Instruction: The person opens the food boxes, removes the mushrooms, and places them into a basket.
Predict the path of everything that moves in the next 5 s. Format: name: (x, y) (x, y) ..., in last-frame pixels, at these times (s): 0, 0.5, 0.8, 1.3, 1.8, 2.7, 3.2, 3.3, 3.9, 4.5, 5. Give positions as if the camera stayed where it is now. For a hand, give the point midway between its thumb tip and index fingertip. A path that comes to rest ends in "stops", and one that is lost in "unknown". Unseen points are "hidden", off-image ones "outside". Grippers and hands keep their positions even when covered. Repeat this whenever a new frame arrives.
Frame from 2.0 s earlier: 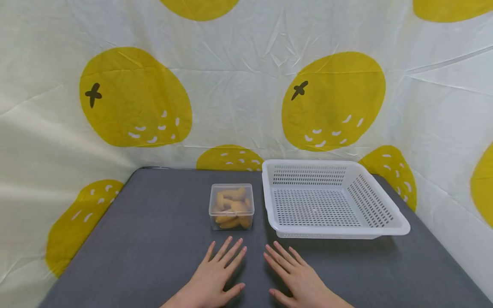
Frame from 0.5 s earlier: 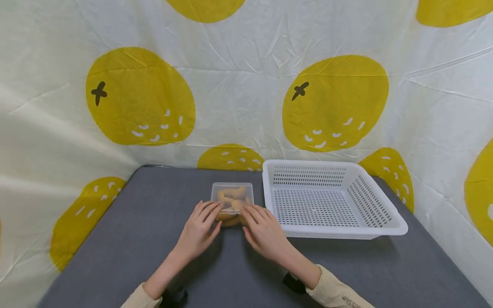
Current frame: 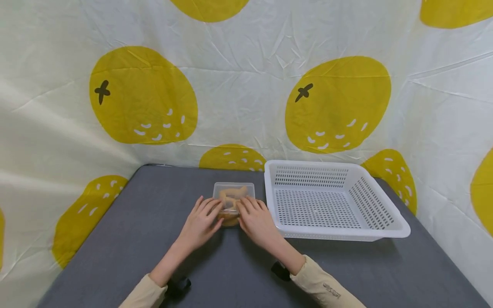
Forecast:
left hand: (228, 212) (230, 211) (230, 210) (230, 210) (230, 207) (222, 184) (222, 174) (222, 176) (223, 192) stops
right hand: (242, 211) (241, 207) (240, 207) (238, 207) (239, 203) (244, 187) (240, 193) (237, 194) (225, 197) stops

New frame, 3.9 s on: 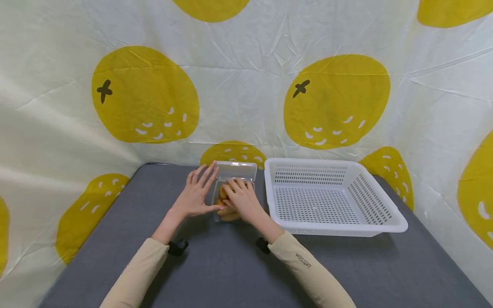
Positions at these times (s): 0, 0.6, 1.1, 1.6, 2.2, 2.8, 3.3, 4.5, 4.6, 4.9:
yellow mushroom with round brownish cap: (223, 193) (223, 194) (223, 191) (226, 188) (245, 184) (282, 178) (306, 163) (292, 187) stops
right hand: (227, 195) (225, 195) (225, 192) (230, 191) (251, 188) (284, 184) (309, 171) (310, 166) (310, 166) (305, 169)

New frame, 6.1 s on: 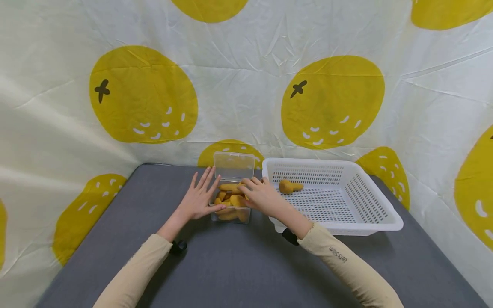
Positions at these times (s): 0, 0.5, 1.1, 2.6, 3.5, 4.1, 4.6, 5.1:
yellow mushroom with flat cap: (235, 202) (233, 201) (232, 202) (232, 202) (249, 195) (282, 189) (301, 175) (312, 164)
right hand: (244, 195) (238, 200) (236, 203) (240, 204) (256, 194) (291, 190) (310, 178) (320, 165)

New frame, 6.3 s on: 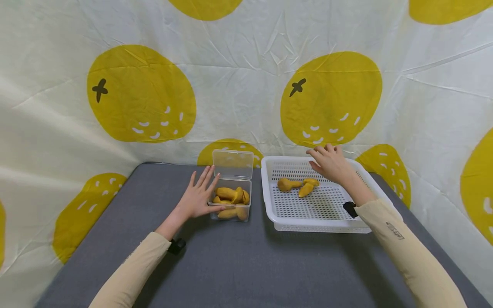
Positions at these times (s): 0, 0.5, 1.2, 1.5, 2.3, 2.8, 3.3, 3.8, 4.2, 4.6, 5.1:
yellow mushroom with long stem and brownish cap: (230, 194) (230, 194) (230, 194) (230, 194) (226, 192) (226, 192) (226, 192) (227, 190) (228, 188) (230, 186) (240, 186)
right hand: (314, 159) (301, 166) (258, 185) (246, 188) (233, 191) (230, 193) (230, 192) (231, 191) (233, 190) (239, 186) (249, 188)

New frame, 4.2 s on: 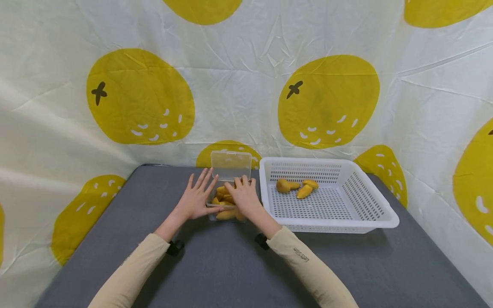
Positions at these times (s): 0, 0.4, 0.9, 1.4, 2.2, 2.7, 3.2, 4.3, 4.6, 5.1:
yellow mushroom with long stem and brownish cap: (226, 190) (228, 188) (237, 188) (263, 183) (317, 168) (328, 158) (329, 156) (326, 184) stops
right hand: (232, 191) (237, 188) (246, 189) (274, 186) (330, 170) (342, 159) (341, 157) (322, 170) (304, 179) (268, 190)

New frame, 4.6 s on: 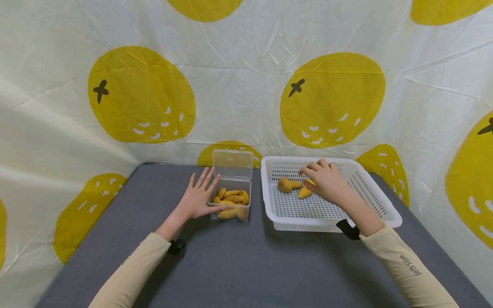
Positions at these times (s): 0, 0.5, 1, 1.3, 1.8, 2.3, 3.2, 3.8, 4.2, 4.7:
left hand: (226, 192) (225, 192) (225, 187) (223, 175) (226, 163) stops
right hand: (306, 182) (269, 193) (247, 197) (242, 194) (229, 192) (226, 194) (226, 195) (227, 191) stops

